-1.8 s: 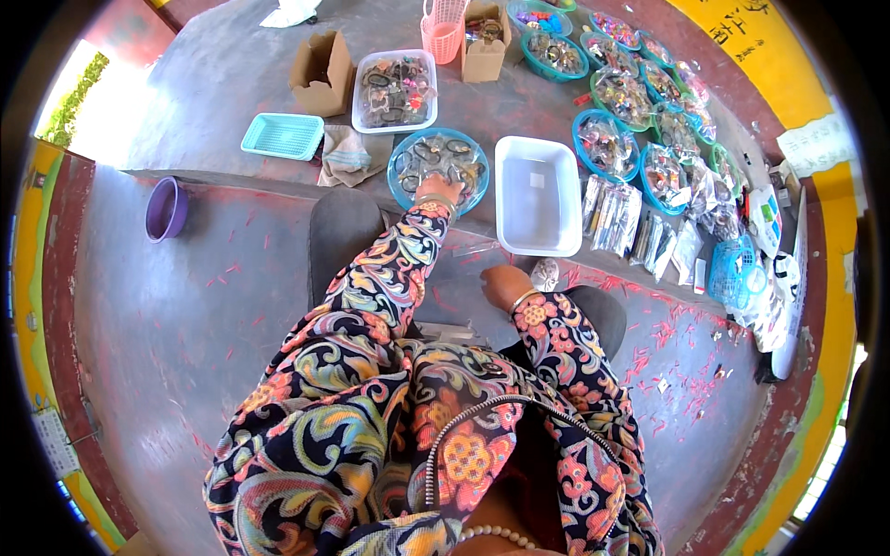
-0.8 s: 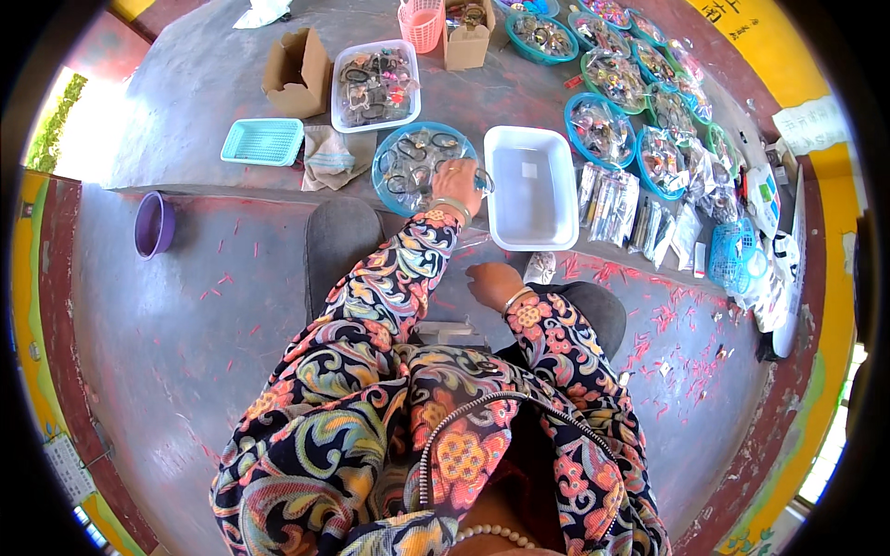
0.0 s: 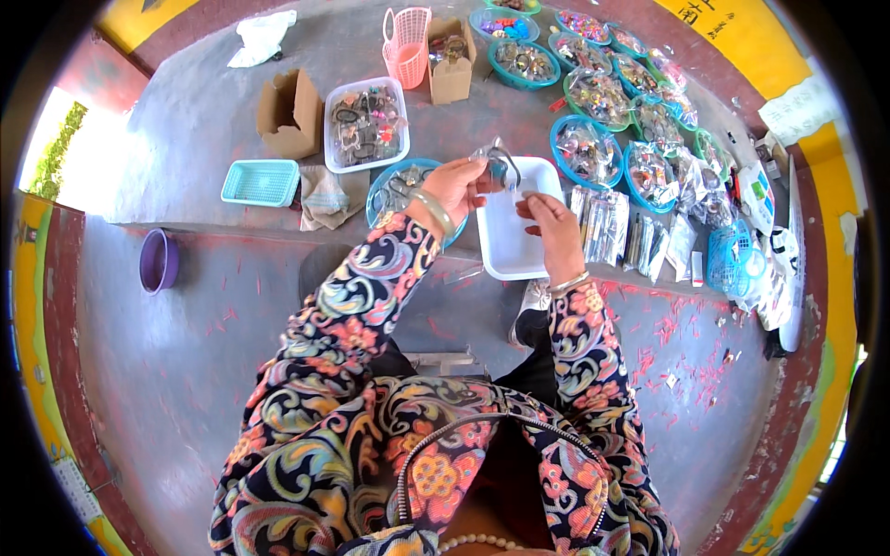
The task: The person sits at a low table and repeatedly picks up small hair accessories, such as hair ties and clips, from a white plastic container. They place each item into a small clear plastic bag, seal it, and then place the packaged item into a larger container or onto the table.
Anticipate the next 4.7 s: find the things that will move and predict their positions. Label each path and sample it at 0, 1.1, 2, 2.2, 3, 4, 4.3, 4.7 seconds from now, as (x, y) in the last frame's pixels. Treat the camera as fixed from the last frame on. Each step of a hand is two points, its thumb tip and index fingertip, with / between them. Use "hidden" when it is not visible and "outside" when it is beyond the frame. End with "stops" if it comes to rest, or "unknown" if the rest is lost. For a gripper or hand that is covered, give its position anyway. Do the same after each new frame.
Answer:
bagged black hair tie with teal ornament: (498, 165) (471, 175) (481, 188) (482, 188) (488, 191) (480, 189) (477, 196) (480, 186)
left hand: (484, 161)/(493, 165) (469, 185)/(473, 184) (463, 178)/(466, 180) (467, 182)/(469, 181) (474, 189)/(474, 187) (472, 188)/(475, 190) (473, 191)/(476, 193) (473, 203)/(474, 201)
right hand: (530, 200)/(520, 204) (485, 186)/(487, 184) (494, 187)/(493, 184) (496, 189)/(491, 187) (497, 180)/(493, 179) (494, 187)/(495, 186) (489, 189)/(489, 190) (494, 182)/(493, 184)

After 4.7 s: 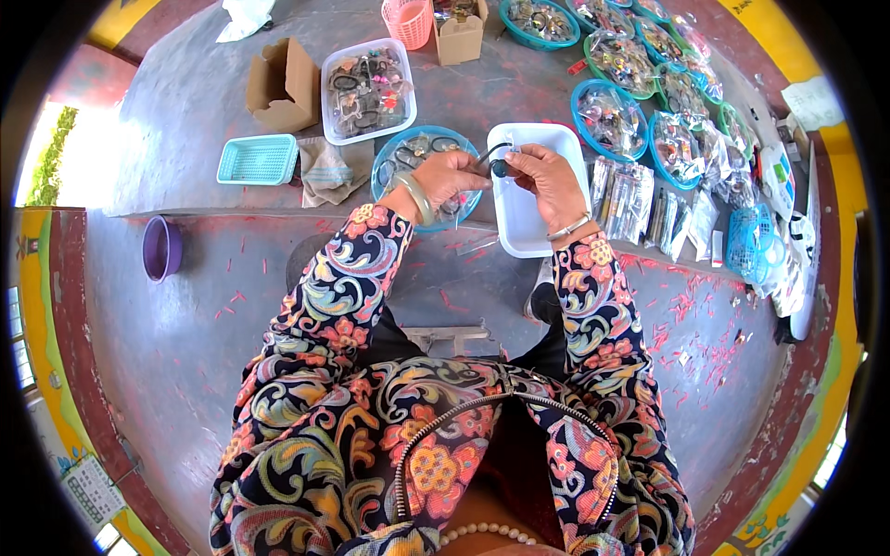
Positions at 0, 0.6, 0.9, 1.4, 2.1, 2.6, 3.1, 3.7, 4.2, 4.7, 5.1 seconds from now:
bagged black hair tie with teal ornament: (495, 160) (486, 159) (483, 155) (496, 171) (484, 174) (485, 174) (491, 178) (491, 178) (498, 175) (489, 160) (487, 153)
left hand: (487, 178)/(488, 176) (490, 169)/(490, 163) (485, 173)/(486, 161) (487, 180)/(485, 163) (483, 177)/(485, 173) (485, 176)/(485, 173) (484, 166)/(489, 170) (484, 175)/(490, 166) (486, 166)/(496, 162) (483, 160)/(485, 165) (479, 155)/(484, 156)

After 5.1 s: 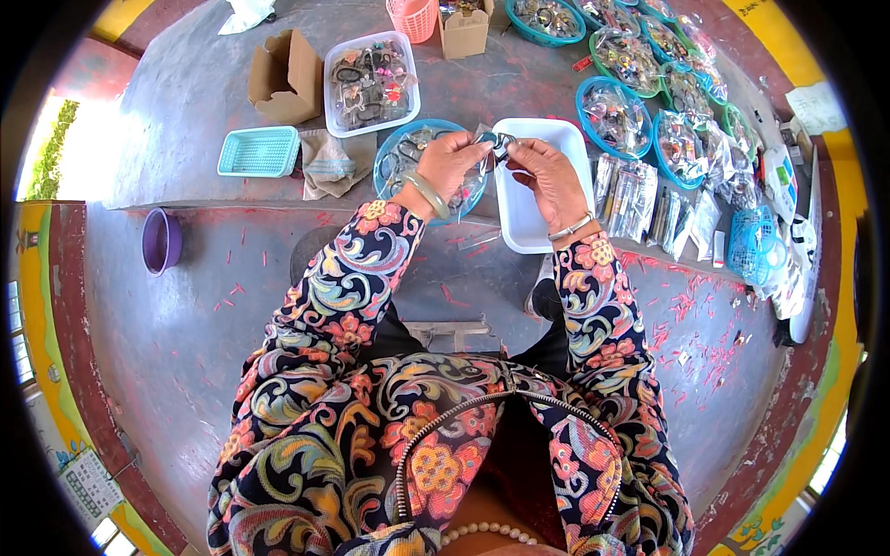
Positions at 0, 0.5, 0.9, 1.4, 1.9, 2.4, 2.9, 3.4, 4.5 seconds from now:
bagged black hair tie with teal ornament: (494, 147) (499, 164) (500, 170) (492, 183) (548, 168) (533, 156) stops
bagged black hair tie with small charm: hidden hidden hidden hidden hidden hidden (478, 169) (482, 181) (475, 133)
left hand: (485, 149)/(490, 151) (501, 168)/(503, 167) (499, 178)/(500, 173) (493, 186)/(493, 181) (460, 142)/(464, 143) (379, 102)/(394, 102) (393, 107)/(408, 109) (402, 108)/(418, 112) (474, 146)/(482, 151)
right hand: (515, 148)/(513, 151) (517, 151)/(514, 149) (506, 160)/(501, 156) (512, 171)/(509, 171) (561, 173)/(558, 176) (496, 184)/(497, 181) (457, 195)/(471, 184) (485, 185)/(488, 192) (492, 174)/(493, 163)

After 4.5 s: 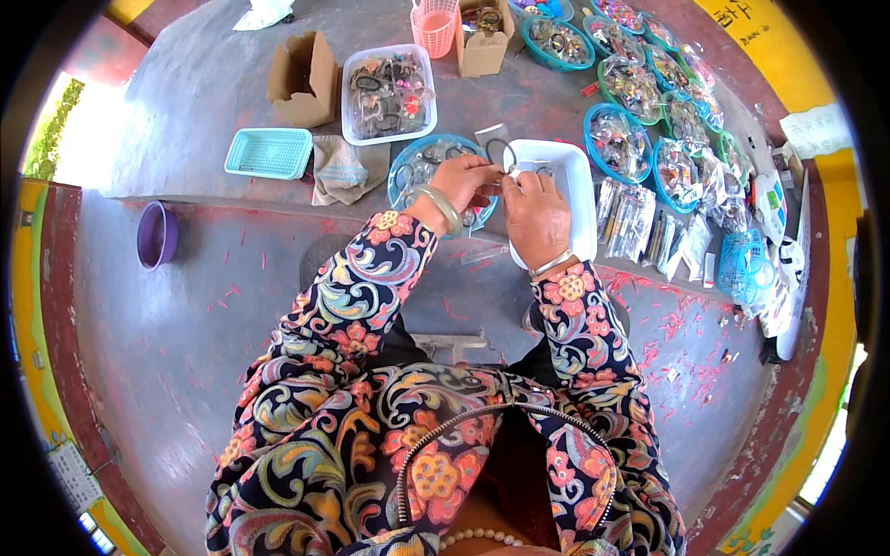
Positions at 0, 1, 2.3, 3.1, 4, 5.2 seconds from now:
bagged black hair tie with small charm: (498, 153) (526, 156) (526, 170) (525, 188) (527, 186) (550, 189)
left hand: (496, 165)/(502, 170) (499, 169)/(505, 172) (507, 176)/(514, 178) (514, 184)/(520, 193) (514, 186)/(522, 190) (454, 137)/(461, 141)
right hand: (512, 193)/(513, 182) (536, 174)/(529, 174) (530, 184)/(528, 185) (533, 174)/(528, 173) (531, 172)/(527, 171) (559, 195)/(557, 198)

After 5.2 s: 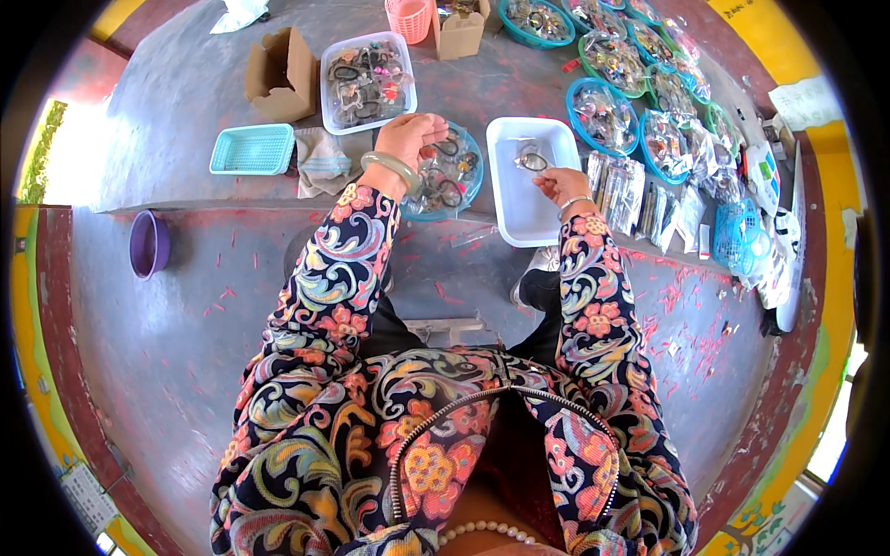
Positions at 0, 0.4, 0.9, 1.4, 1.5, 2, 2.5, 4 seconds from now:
bagged black hair tie with small charm: (531, 161) (502, 164) (502, 164) (502, 164) (502, 164) hidden hidden hidden
bagged black hair tie with small bead: (449, 193) (449, 193) (447, 190) (455, 185) (459, 181) (473, 147) (487, 159) (473, 125)
left hand: (428, 117)/(435, 120) (391, 103)/(403, 104) (386, 103)/(398, 103) (400, 105)/(411, 107) (400, 105)/(412, 107) (462, 134)/(468, 140) (470, 141)/(479, 150) (472, 143)/(475, 152)
right hand: (542, 168)/(541, 172) (504, 163)/(503, 167) (450, 202)/(467, 184) (447, 203)/(473, 178) (451, 197)/(477, 174) (467, 165)/(493, 133) (501, 143)/(497, 144) (490, 146)/(489, 152)

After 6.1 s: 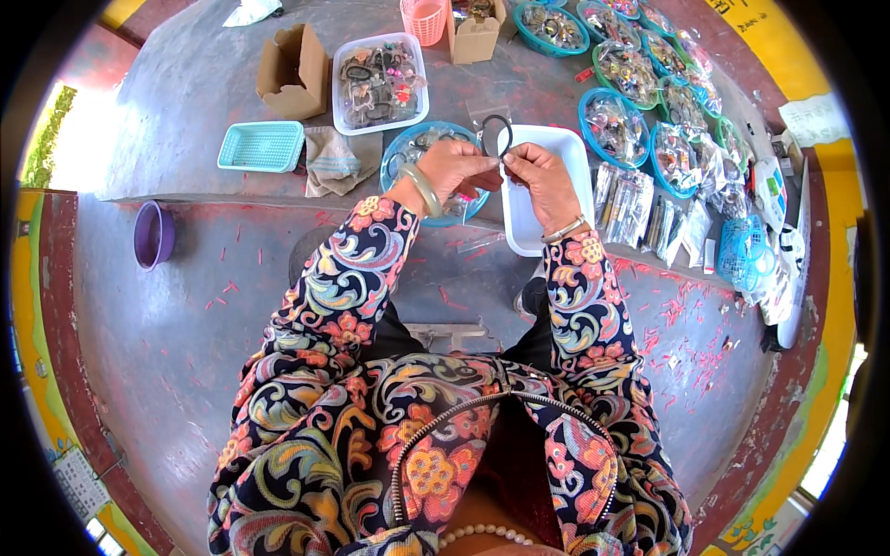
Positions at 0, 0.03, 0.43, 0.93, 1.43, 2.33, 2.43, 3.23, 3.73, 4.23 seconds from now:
bagged black hair tie with small bead: (495, 136) (493, 136) (493, 136) (497, 139) (485, 149) (550, 175) (541, 171) hidden hidden hidden
bagged dark hair tie: hidden hidden hidden hidden hidden hidden hidden hidden (430, 182) (461, 151)
left hand: (491, 157)/(492, 167) (491, 158)/(492, 168) (491, 162)/(489, 170) (488, 147)/(487, 155) (478, 141)/(478, 149) (446, 117)/(456, 122) (443, 118)/(454, 123) (348, 94)/(359, 91) (376, 96)/(388, 96) (389, 96)/(402, 96)
right hand: (508, 156)/(505, 160) (507, 156)/(504, 160) (508, 154)/(505, 160) (508, 157)/(509, 165) (500, 170)/(500, 173) (565, 179)/(563, 183) (557, 176)/(554, 179) (499, 173)/(499, 174) (432, 208)/(431, 188) (465, 152)/(464, 151)

